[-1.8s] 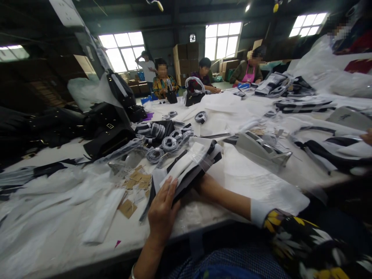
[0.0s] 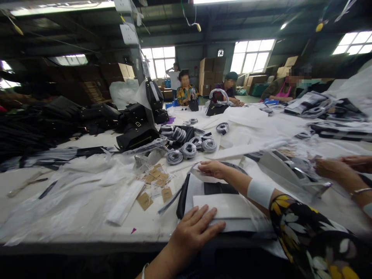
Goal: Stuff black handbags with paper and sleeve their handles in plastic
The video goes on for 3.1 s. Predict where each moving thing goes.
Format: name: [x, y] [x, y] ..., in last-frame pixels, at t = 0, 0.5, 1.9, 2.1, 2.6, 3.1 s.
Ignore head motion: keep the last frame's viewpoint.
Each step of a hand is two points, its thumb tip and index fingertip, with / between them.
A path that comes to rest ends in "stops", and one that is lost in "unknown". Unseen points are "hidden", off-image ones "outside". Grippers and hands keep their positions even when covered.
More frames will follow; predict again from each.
black handbag wrapped in white foam: [220, 203] [223, 204] [227, 203] [220, 202] stops
translucent white foam strip: [196, 174] [197, 167] [205, 217] [208, 228] stops
left hand: [211, 227]/[224, 224] [211, 227]/[224, 223] [202, 227]/[207, 214] stops
right hand: [196, 167]/[198, 166] [195, 159]/[197, 159] [214, 239]/[207, 241] [212, 198]/[206, 193] [200, 184]/[198, 184] [206, 183]/[197, 184]

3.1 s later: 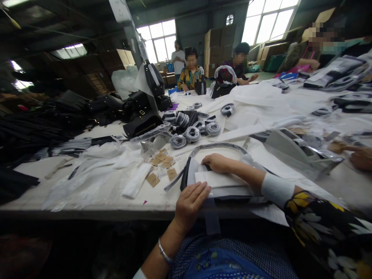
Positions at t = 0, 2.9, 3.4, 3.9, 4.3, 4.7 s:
translucent white foam strip: [210, 201] hidden hidden [206, 212] [206, 198] [205, 185]

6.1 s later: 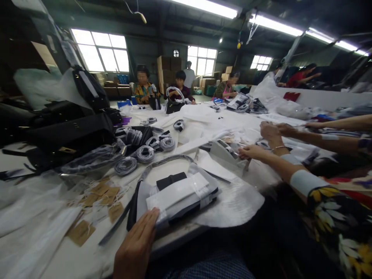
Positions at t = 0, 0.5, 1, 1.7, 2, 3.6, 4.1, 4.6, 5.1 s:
piece of clear tape: hidden hidden hidden [251, 167] [205, 194] hidden hidden hidden [158, 201]

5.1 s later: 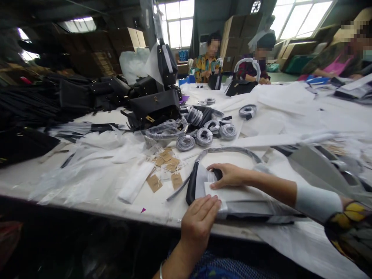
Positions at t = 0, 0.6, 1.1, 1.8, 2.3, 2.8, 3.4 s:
black handbag wrapped in white foam: [241, 194] [238, 195] [237, 193] [236, 170] [232, 174] [232, 174] [236, 179]
coiled strap in plastic sleeve: [203, 136] [203, 136] [203, 136] [203, 136] [206, 132] [214, 132] [232, 131]
left hand: [214, 212]/[222, 203] [212, 214]/[225, 205] [198, 181]/[193, 171] [198, 196]/[196, 180] [220, 133]/[215, 131] unknown
right hand: [211, 189]/[207, 171] [211, 166]/[212, 167] [263, 169]/[267, 164] [273, 157]/[279, 139] [257, 208]/[243, 201] [290, 186]/[268, 173] [279, 115]/[286, 123]

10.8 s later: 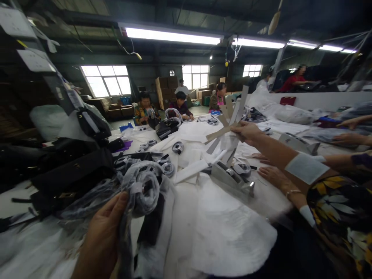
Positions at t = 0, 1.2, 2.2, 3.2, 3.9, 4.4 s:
black handbag wrapped in white foam: hidden [134, 268] [150, 267] outside [143, 278] outside
coiled strap in plastic sleeve: hidden [142, 201] [159, 192] [159, 187] [157, 187] [157, 190]
bunch of cardboard strips: [228, 120] hidden [196, 231] stops
single brown cardboard strip: hidden hidden [167, 211] [152, 204] [134, 194] [138, 196]

